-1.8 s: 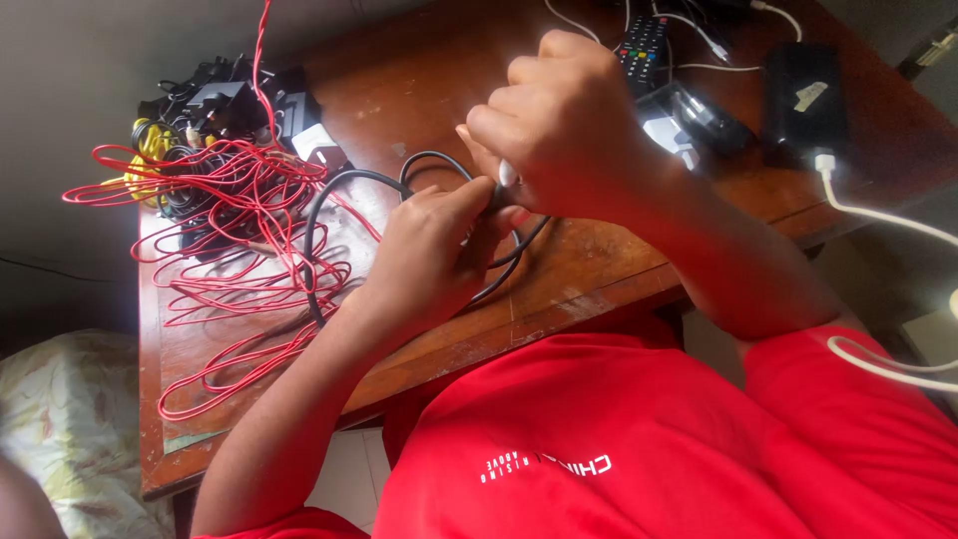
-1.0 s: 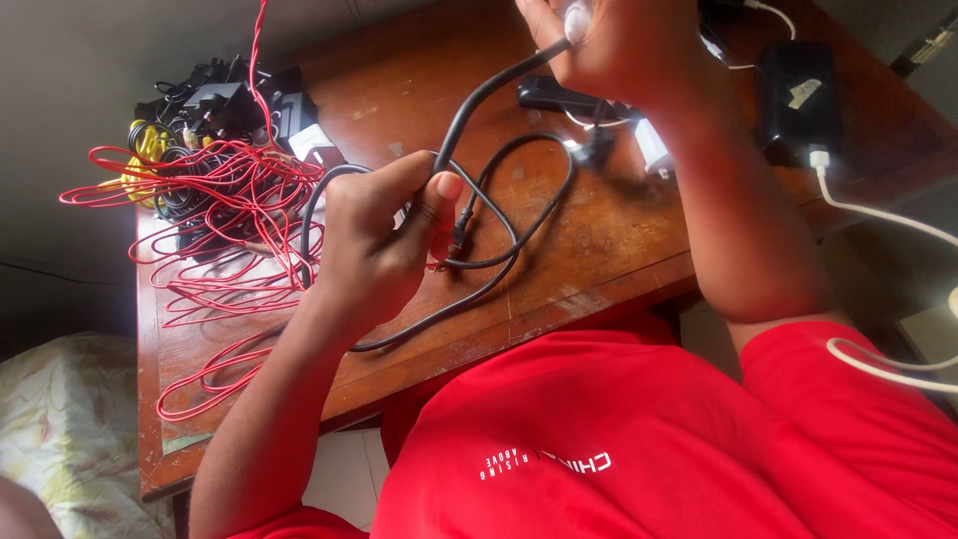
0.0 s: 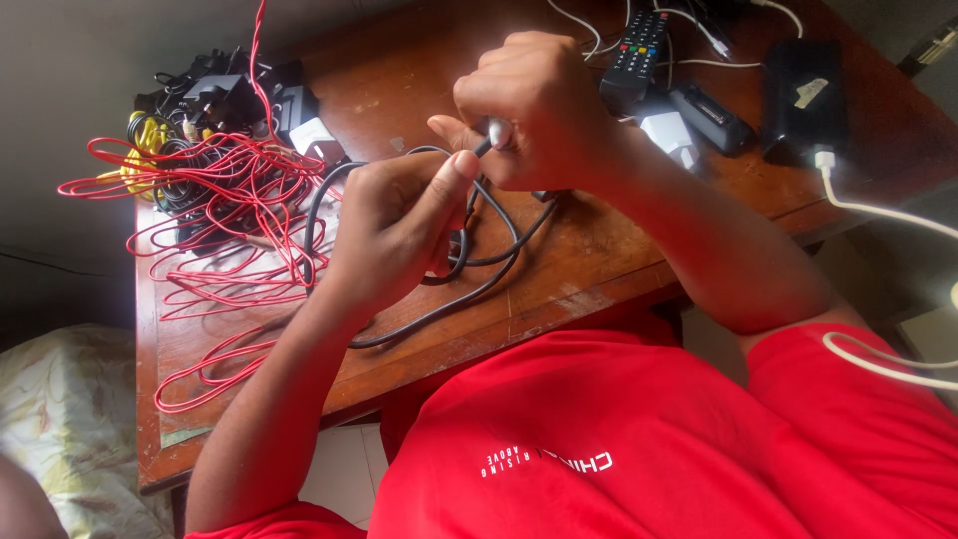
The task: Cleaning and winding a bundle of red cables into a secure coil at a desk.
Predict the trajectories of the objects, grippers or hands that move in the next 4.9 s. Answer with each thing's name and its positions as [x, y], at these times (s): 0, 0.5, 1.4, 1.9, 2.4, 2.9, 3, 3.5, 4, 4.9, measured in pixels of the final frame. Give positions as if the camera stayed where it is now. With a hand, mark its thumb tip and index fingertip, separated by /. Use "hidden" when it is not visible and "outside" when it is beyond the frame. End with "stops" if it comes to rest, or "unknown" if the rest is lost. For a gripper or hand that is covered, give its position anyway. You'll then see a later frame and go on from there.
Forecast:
black power cord: [482, 195] [455, 193] [492, 166] [496, 164] [474, 150] [458, 146] [445, 136] [457, 145] [460, 138] [451, 133]
white cloth: [498, 133] [484, 137] [519, 142] [536, 140] [581, 66] [518, 104] [520, 109] [508, 97] [540, 67] [537, 98]
left hand: [464, 159]/[451, 226] [331, 102]/[361, 177] [506, 174]/[462, 85] [491, 188]/[464, 135] [477, 165]/[444, 111] [467, 157]/[426, 120] [450, 147]/[413, 110] [472, 155]/[431, 116] [464, 165]/[431, 113] [461, 166]/[429, 116]
right hand: [444, 125]/[502, 126] [437, 161]/[463, 137] [437, 74]/[443, 86] [445, 54]/[454, 97] [485, 40]/[479, 44] [461, 121]/[470, 112] [478, 138]/[483, 128] [452, 123]/[458, 98] [478, 79]/[493, 64] [486, 176]/[501, 158]

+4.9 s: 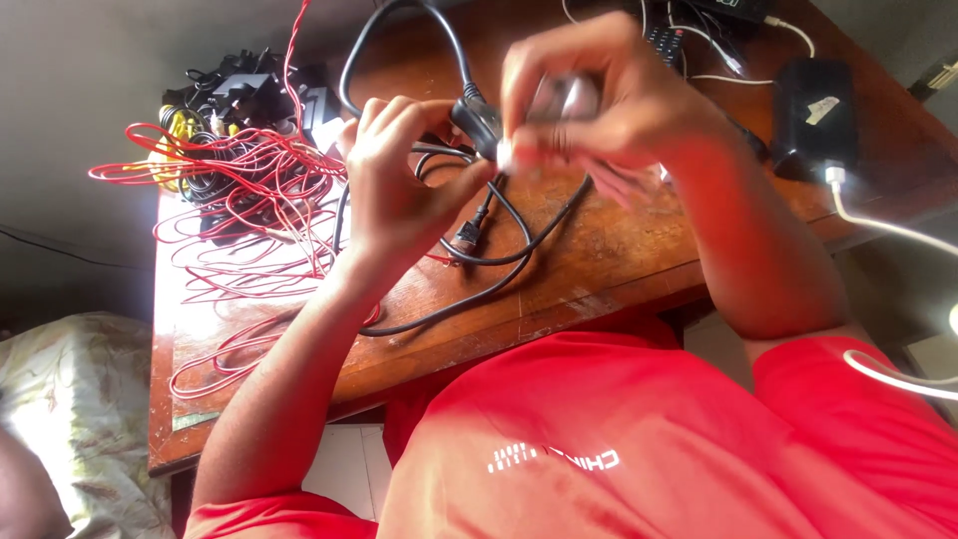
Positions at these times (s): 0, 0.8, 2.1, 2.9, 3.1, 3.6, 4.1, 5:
black power cord: [479, 138] [488, 190] [484, 182] [489, 186] [491, 186] [493, 190] [494, 170] [477, 154]
white cloth: [569, 105] [517, 130] [532, 98] [549, 90] [533, 116] [537, 108] [537, 96] [517, 149]
left hand: [486, 170]/[459, 120] [458, 129]/[455, 98] [432, 108]/[444, 103] [473, 144]/[476, 117] [470, 148]/[465, 111] [488, 163]/[468, 114] [478, 149]/[465, 110] [433, 109]/[456, 107]
right hand: [515, 178]/[530, 161] [466, 106]/[471, 100] [488, 87]/[486, 64] [523, 100]/[517, 80] [491, 146]/[495, 122] [505, 122]/[502, 114] [510, 110]/[508, 103] [492, 176]/[458, 118]

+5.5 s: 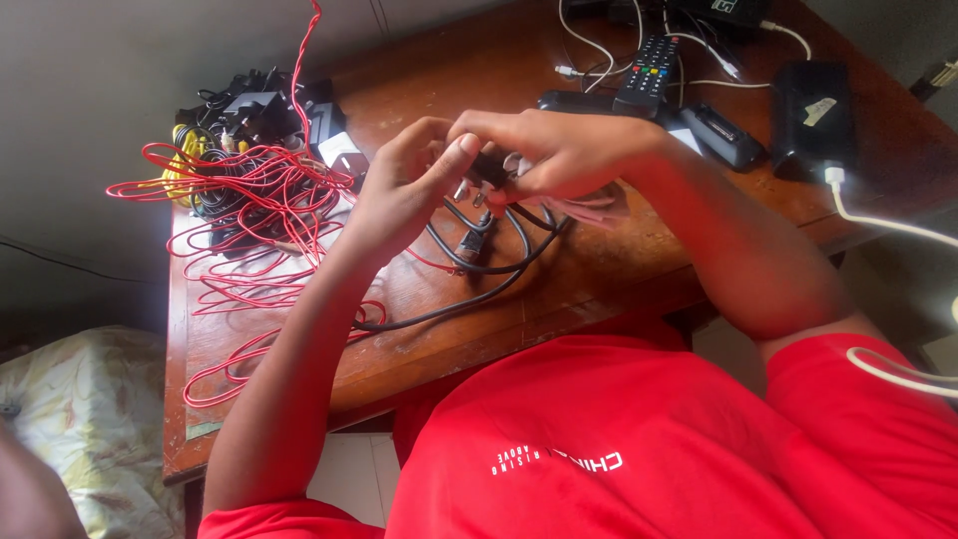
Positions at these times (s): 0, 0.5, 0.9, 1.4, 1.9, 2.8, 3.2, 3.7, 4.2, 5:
black power cord: [491, 177] [498, 192] [494, 217] [500, 208] [488, 214] [478, 216] [471, 247] [471, 258] [472, 236] [469, 257]
white cloth: [569, 202] [558, 93] [515, 128] [534, 133] [512, 146] [504, 155] [482, 169] [515, 190] [495, 162] [510, 165]
left hand: [470, 143]/[474, 145] [443, 136]/[481, 140] [443, 131]/[481, 159] [439, 122]/[478, 153] [428, 139]/[454, 157] [426, 130]/[461, 160] [434, 135]/[466, 167] [460, 145]/[483, 188] [422, 121]/[456, 165] [454, 135]/[479, 174]
right hand: [493, 196]/[453, 147] [515, 139]/[492, 104] [488, 138]/[483, 118] [519, 158]/[492, 151] [496, 170]/[471, 168] [490, 191]/[482, 174] [463, 181]/[453, 162] [530, 196]/[507, 194] [468, 168]/[457, 150] [493, 179]/[495, 150]

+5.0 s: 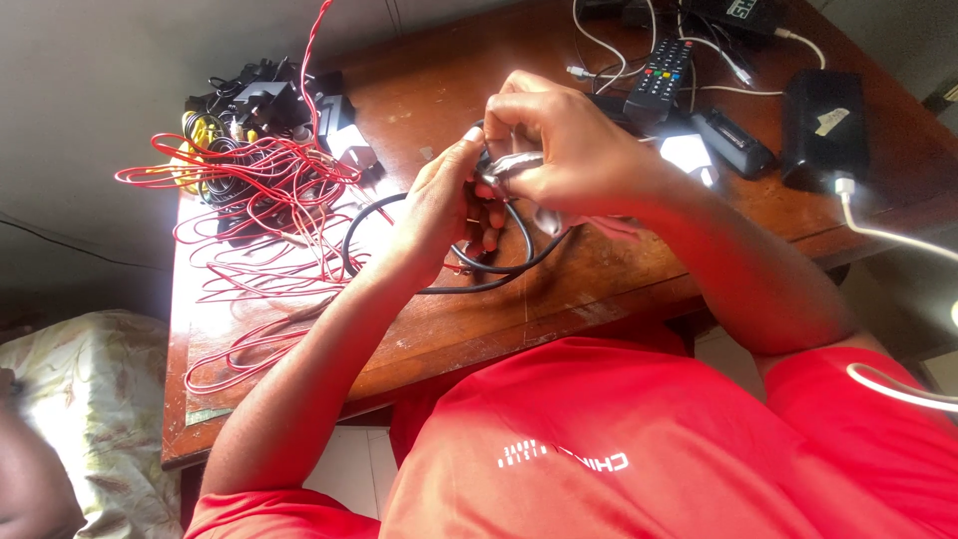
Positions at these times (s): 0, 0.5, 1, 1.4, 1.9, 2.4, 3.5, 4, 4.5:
black power cord: [476, 258] [479, 216] [462, 256] [464, 255] [471, 259] [469, 252] [489, 240] [484, 230] [483, 210]
white cloth: [521, 168] [567, 160] [528, 226] [529, 226] [513, 242] [536, 236] [501, 188] [558, 122] [610, 61]
left hand: [466, 135]/[489, 175] [431, 108]/[492, 156] [423, 107]/[465, 167] [423, 111]/[466, 161] [415, 115]/[460, 157] [449, 123]/[480, 154] [405, 111]/[424, 131] [406, 105]/[422, 120] [461, 126]/[465, 134]
right hand: [504, 181]/[507, 153] [552, 146]/[530, 101] [479, 177]/[495, 163] [482, 169]/[506, 157] [470, 192]/[498, 168] [484, 191]/[516, 163] [496, 170]/[475, 139] [579, 66]/[528, 47] [537, 49]/[526, 39]

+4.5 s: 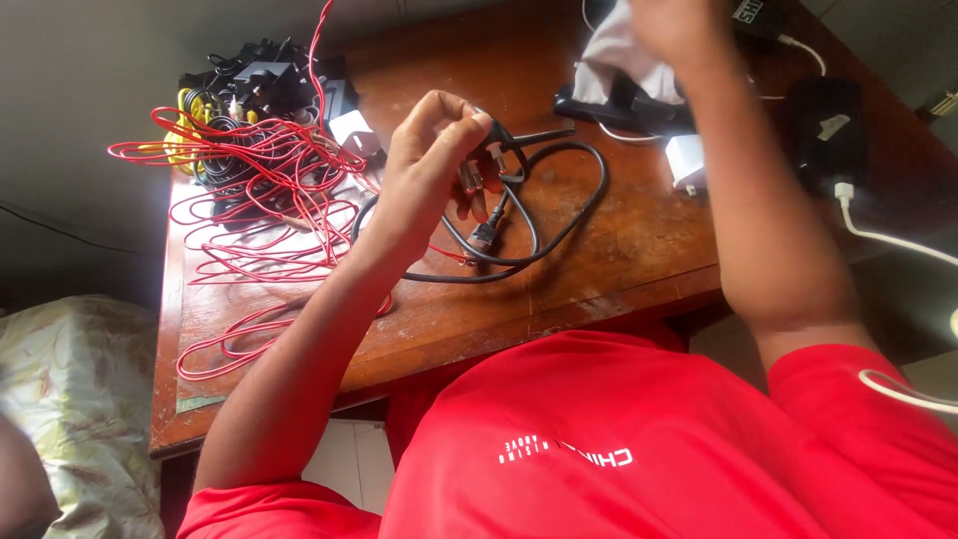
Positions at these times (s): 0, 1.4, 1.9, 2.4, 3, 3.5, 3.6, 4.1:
black power cord: [506, 202] [514, 224] [503, 229] stops
white cloth: [621, 60] [519, 87] stops
bundle of red cables: [272, 198] [272, 198] [272, 198] [272, 198] [314, 273] [296, 264] [296, 267] [307, 248]
left hand: [473, 117]/[476, 126] [473, 216]/[456, 180] [475, 220]/[452, 181] [466, 209]/[446, 183] [356, 132]/[323, 148] [226, 101]/[212, 103] [225, 99]/[211, 102] [110, 76]/[123, 105]
right hand: [549, 44]/[537, 33] [513, 195]/[490, 147] unknown

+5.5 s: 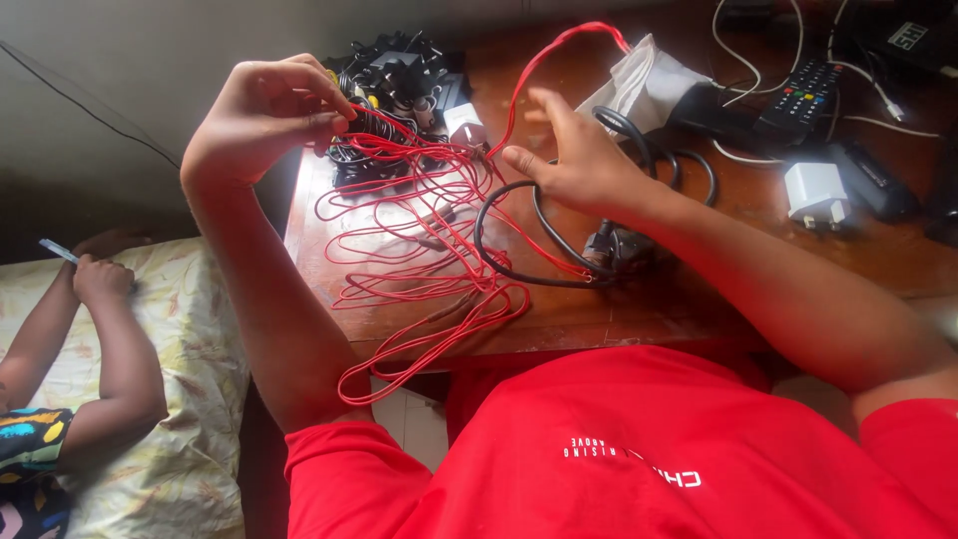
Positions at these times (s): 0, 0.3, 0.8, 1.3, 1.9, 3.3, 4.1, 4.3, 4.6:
bundle of red cables: [442, 240] [457, 237] [480, 244] [489, 243] [484, 238] [497, 230] [501, 232] stops
left hand: [344, 131]/[348, 112] [367, 105]/[367, 90] [453, 133]/[439, 111] [473, 131]/[471, 118] [517, 111]/[498, 74] [463, 68]/[461, 51] [502, 83]/[503, 62] [482, 77]/[474, 40] [459, 109]/[455, 112]
right hand: [507, 155]/[534, 109] [525, 113]/[512, 114] [577, 56]/[565, 62] [591, 43]/[580, 30] [521, 135]/[514, 142] [532, 109]/[560, 120] [509, 164]/[518, 153] [515, 150]/[532, 141] [531, 115]/[541, 108]

